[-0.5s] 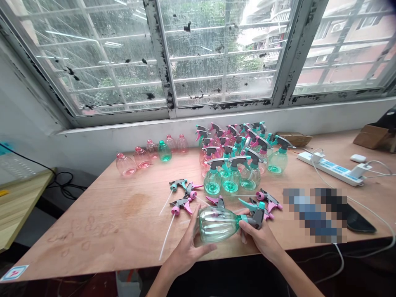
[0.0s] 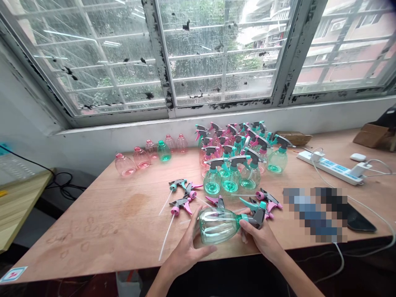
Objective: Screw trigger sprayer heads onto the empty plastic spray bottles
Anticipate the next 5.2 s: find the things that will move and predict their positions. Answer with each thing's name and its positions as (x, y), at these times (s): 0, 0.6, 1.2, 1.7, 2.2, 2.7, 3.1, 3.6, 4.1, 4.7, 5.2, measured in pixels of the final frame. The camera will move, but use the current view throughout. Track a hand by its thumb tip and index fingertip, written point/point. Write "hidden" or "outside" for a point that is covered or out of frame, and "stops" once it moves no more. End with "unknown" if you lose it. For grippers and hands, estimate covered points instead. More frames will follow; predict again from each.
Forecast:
right hand: (239, 220)/(238, 220) (239, 220)/(239, 219) (240, 220)/(239, 219) (239, 220)/(239, 220) (239, 219)/(239, 219) (240, 222)/(240, 222) (240, 222)/(240, 223) (239, 222)/(242, 225) (239, 222)/(241, 225) (239, 223)/(242, 226) (239, 226)/(242, 234)

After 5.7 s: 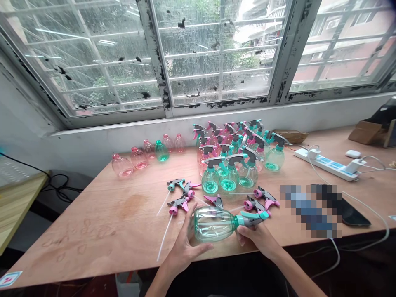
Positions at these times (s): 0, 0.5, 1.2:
teal and grey trigger sprayer head: (252, 219) (251, 214) (250, 211)
left hand: (213, 245)/(195, 201) (213, 246)/(201, 214) (217, 247)/(203, 211)
right hand: (235, 225)/(241, 240) (236, 219)/(238, 229) (238, 215)/(234, 214)

